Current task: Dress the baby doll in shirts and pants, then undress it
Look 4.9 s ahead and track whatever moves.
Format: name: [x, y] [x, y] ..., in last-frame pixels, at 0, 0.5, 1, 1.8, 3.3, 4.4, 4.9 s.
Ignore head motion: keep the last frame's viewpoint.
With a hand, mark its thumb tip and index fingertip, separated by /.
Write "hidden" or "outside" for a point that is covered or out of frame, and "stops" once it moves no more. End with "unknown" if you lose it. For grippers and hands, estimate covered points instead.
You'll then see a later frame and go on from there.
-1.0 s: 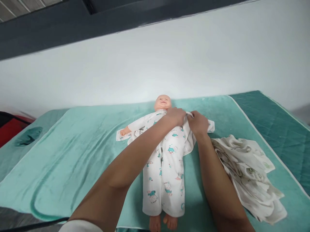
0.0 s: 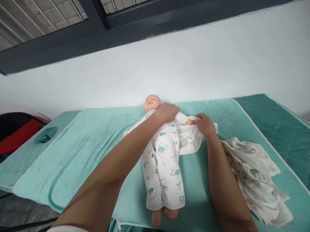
baby doll: [158, 129] [159, 131] [162, 134] stops
white baby pants with teal print: [163, 164] [163, 164] [163, 162] [162, 165] [165, 174] [165, 178] [163, 166]
left hand: [170, 118]/[175, 116] [177, 119]/[180, 116] [161, 118]/[164, 115] [158, 127]/[154, 128] [152, 149]/[148, 149] [152, 169]/[147, 159] [152, 151]/[149, 145]
right hand: [197, 122]/[194, 118] [213, 117]/[213, 106] [171, 120]/[170, 116] [161, 130]/[166, 126] [176, 152]/[183, 157] [172, 163]/[177, 155] [168, 160]/[174, 143]

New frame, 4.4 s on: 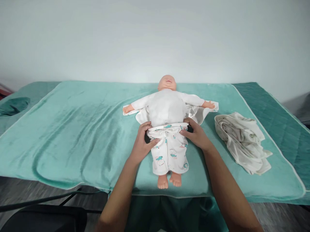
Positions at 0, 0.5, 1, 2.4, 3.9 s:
white baby pants with teal print: [169, 148] [168, 137] [169, 142] [166, 159] outside
left hand: [158, 137]/[153, 129] [158, 122]/[155, 116] [159, 137]/[155, 138] [157, 168]/[153, 170] unknown
right hand: [179, 131]/[183, 126] [175, 129]/[180, 116] [181, 127]/[184, 129] [173, 173]/[181, 158] unknown

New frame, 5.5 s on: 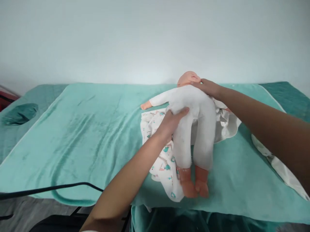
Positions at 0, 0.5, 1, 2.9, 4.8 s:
baby doll: [192, 110] [118, 107] [110, 111] [125, 129] [125, 129]
white baby pants with teal print: [164, 161] [164, 161] [164, 161] [294, 151] [236, 156]
white baby shirt with teal print: [224, 124] [224, 124] [224, 124] [229, 140] [222, 150]
left hand: [188, 108]/[187, 107] [113, 106]/[121, 111] [104, 112]/[105, 114] [302, 210]/outside [258, 203]/[214, 143]
right hand: [189, 83]/[194, 84] [124, 81]/[131, 79] unknown

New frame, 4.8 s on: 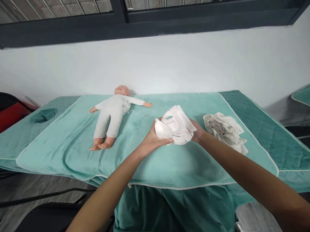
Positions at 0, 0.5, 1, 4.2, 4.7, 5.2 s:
white baby pants with teal print: [174, 124] hidden hidden outside stops
white baby shirt with teal print: [177, 129] hidden hidden outside stops
right hand: [177, 118]/[170, 122] [171, 130]/[169, 130] [170, 138]/[168, 139] [171, 139]/[169, 142] stops

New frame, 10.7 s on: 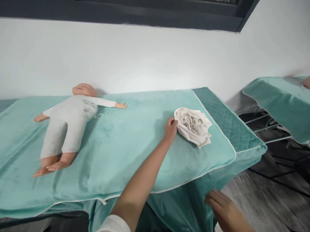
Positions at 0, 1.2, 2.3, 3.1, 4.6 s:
cream baby shirt: [192, 130] [161, 135] [138, 120] [154, 140] [149, 121]
cream baby pants: [194, 121] [230, 129] [214, 142] stops
left hand: [177, 122]/[176, 124] [140, 122]/[139, 125] [106, 108]/[115, 104] [117, 120]/[115, 119] [141, 111]/[133, 103]
right hand: [213, 200]/[205, 204] [220, 131]/[219, 124] [173, 104]/[164, 100] [177, 112]/[177, 113] [155, 110]/[158, 103]

